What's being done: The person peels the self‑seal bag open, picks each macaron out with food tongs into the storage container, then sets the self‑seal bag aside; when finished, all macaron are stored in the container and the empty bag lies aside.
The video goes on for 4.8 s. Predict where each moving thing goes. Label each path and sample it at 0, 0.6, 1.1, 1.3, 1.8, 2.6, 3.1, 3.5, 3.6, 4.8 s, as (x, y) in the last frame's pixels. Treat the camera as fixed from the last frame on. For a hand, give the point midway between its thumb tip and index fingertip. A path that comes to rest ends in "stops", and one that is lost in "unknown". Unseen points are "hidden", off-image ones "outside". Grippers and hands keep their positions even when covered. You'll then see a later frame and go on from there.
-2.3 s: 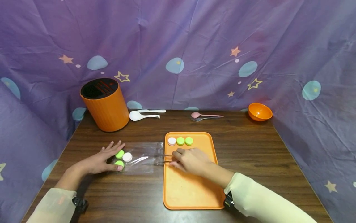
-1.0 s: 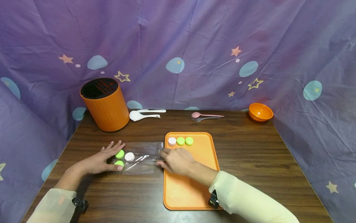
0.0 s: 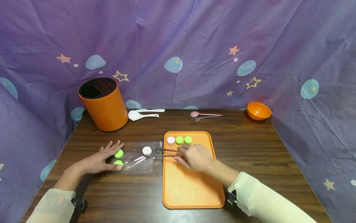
metal food tongs: (172, 154) (188, 151) (196, 153) (195, 154) (195, 154) (185, 155) (173, 160) (158, 162) (155, 163) (142, 164)
pale pink macaron: (147, 151) (163, 146) (171, 148) stops
right hand: (183, 155) (198, 153) (205, 155) (205, 156) (205, 156) (196, 157) (182, 162) (171, 162) (169, 162) (158, 164)

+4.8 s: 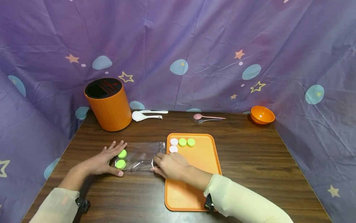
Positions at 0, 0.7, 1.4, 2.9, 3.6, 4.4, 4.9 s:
metal food tongs: (145, 165) (150, 165) (163, 160) (198, 154) (208, 156) stops
green macaron: (121, 164) (125, 163) (139, 158) (173, 147) (183, 148) stops
right hand: (161, 165) (165, 164) (177, 161) (208, 156) (219, 159) stops

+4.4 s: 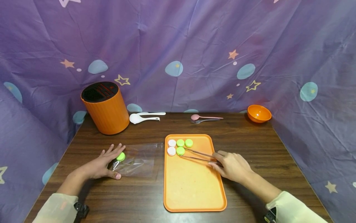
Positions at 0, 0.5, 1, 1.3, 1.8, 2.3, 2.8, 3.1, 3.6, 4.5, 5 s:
metal food tongs: (205, 157) (204, 156) (189, 157) (182, 158) (166, 160) (154, 159) (146, 159) (145, 159) (145, 159) (155, 158) (163, 158)
green macaron: (121, 157) (121, 157) (121, 157) (121, 157) (121, 157) (121, 157) (121, 157) (121, 157) (121, 157) (129, 155) (138, 155)
right hand: (215, 160) (214, 159) (201, 159) (193, 160) (180, 160) (169, 161) (161, 160) (160, 160) (160, 159) (169, 159) (177, 159)

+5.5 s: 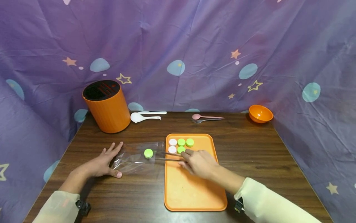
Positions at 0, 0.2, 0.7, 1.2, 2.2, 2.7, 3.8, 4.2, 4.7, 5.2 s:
metal food tongs: (174, 157) (177, 156) (186, 154) (200, 152) (214, 157) (214, 158) (221, 158) (235, 152) (245, 153) (243, 152)
green macaron: (149, 153) (151, 151) (161, 147) (175, 143) (189, 149) stops
right hand: (188, 160) (190, 159) (198, 156) (211, 155) (226, 161) (226, 162) (231, 162) (244, 156) (255, 159) (253, 162)

